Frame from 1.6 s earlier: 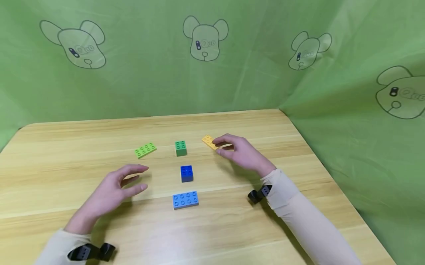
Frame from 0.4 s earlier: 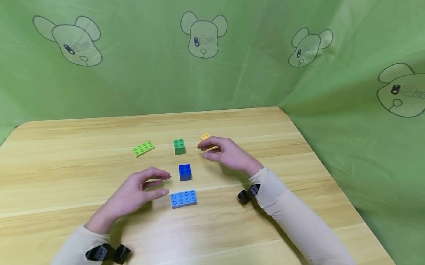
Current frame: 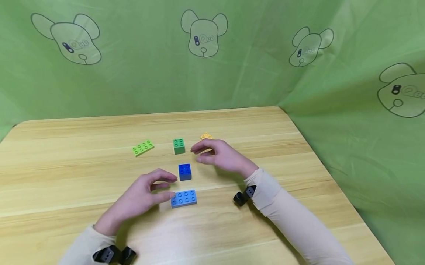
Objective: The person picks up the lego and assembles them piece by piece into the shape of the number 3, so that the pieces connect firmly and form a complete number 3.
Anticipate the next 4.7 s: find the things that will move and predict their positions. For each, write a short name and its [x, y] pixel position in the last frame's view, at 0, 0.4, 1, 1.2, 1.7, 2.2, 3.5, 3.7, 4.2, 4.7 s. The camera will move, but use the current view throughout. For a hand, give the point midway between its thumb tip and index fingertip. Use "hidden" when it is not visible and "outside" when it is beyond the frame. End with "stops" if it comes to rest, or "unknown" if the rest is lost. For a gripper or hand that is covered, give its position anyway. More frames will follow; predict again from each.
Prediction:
dark blue square lego brick: [185, 172] [185, 172] [185, 172] [185, 172] [185, 170] [188, 167] [192, 172] [192, 173] [193, 180] [191, 186]
left hand: [187, 186] [189, 188] [191, 192] [192, 195] stops
right hand: [205, 154] [202, 157] [196, 166] [195, 168] [195, 168] [198, 163] [202, 169] [201, 170] [203, 178] [200, 184]

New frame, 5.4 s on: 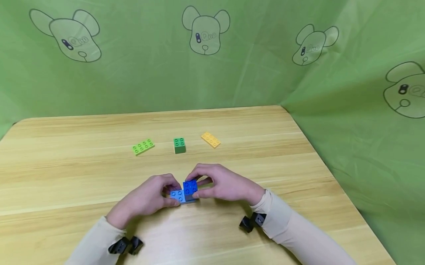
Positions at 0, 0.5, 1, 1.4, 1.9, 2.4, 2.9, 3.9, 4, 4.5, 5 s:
left hand: [191, 197] [192, 197] [191, 196] [191, 196] [191, 196] [190, 187] [177, 158] [157, 140] [157, 140] [153, 147] [152, 149]

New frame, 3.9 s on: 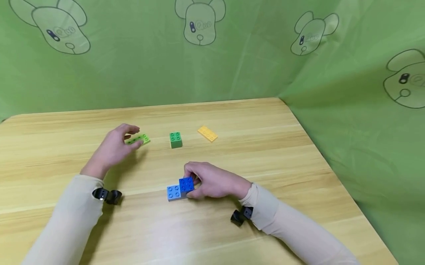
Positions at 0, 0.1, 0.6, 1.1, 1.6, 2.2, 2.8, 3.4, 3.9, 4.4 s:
lime green flat lego plate: [139, 141] [139, 141] [139, 141] [139, 142] [138, 144] [141, 147] [146, 152] [150, 156] [152, 157] [156, 158]
left hand: [152, 136] [152, 136] [149, 143] [147, 145] [146, 147] [149, 149] [154, 153] [158, 157] [160, 159] [164, 159]

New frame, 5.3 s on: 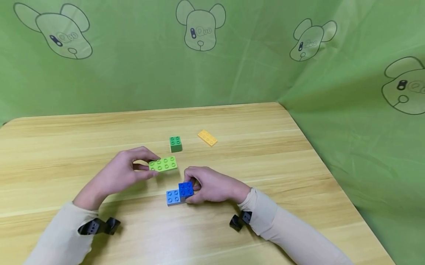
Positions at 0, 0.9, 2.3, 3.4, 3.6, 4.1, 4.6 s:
lime green flat lego plate: [163, 165] [167, 174] [174, 184] [177, 188] stops
left hand: [170, 168] [174, 177] [180, 186] [184, 189] stops

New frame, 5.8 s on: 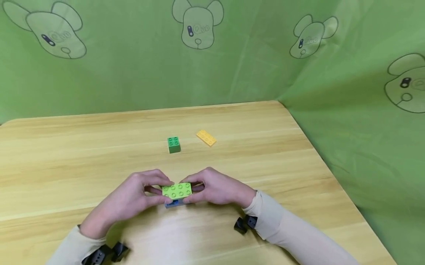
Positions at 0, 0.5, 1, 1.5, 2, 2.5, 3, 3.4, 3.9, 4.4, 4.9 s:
left hand: [185, 192] [174, 162] [176, 148] [176, 141] [183, 138] [185, 139] [184, 142] [183, 142] [182, 142] [181, 143] [180, 145]

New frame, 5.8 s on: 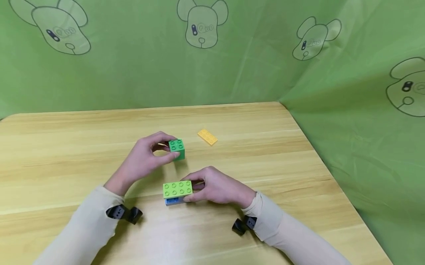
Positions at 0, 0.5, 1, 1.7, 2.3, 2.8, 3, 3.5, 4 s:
green square lego brick: [177, 149] [180, 155] [181, 164] [182, 173] [185, 179] [183, 182] stops
left hand: [190, 148] [193, 154] [193, 165] [196, 173] [198, 179] [198, 182] stops

